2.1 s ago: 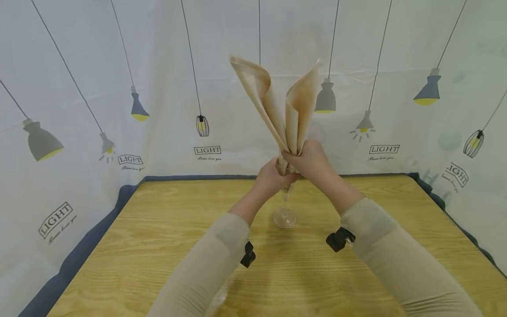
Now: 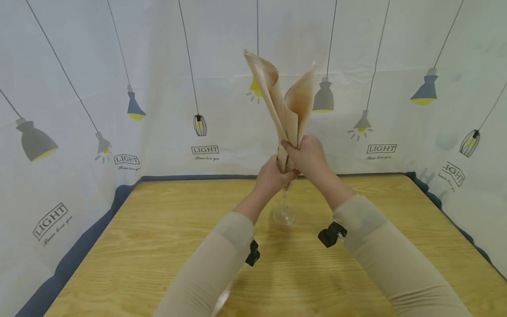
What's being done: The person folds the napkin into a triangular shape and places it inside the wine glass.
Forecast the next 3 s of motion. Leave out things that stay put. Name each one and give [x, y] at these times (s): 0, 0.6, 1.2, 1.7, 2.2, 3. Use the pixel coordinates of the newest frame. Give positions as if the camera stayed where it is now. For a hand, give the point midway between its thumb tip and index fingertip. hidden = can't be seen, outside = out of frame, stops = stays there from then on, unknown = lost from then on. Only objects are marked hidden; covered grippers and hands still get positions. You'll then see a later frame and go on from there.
beige cloth napkin: [288, 128] [288, 129] [289, 127] [282, 131] [277, 140] hidden
left hand: [291, 164] [292, 164] [288, 149] [279, 137] [268, 138] unknown
right hand: [285, 145] [285, 146] [285, 141] [299, 135] [312, 137] unknown

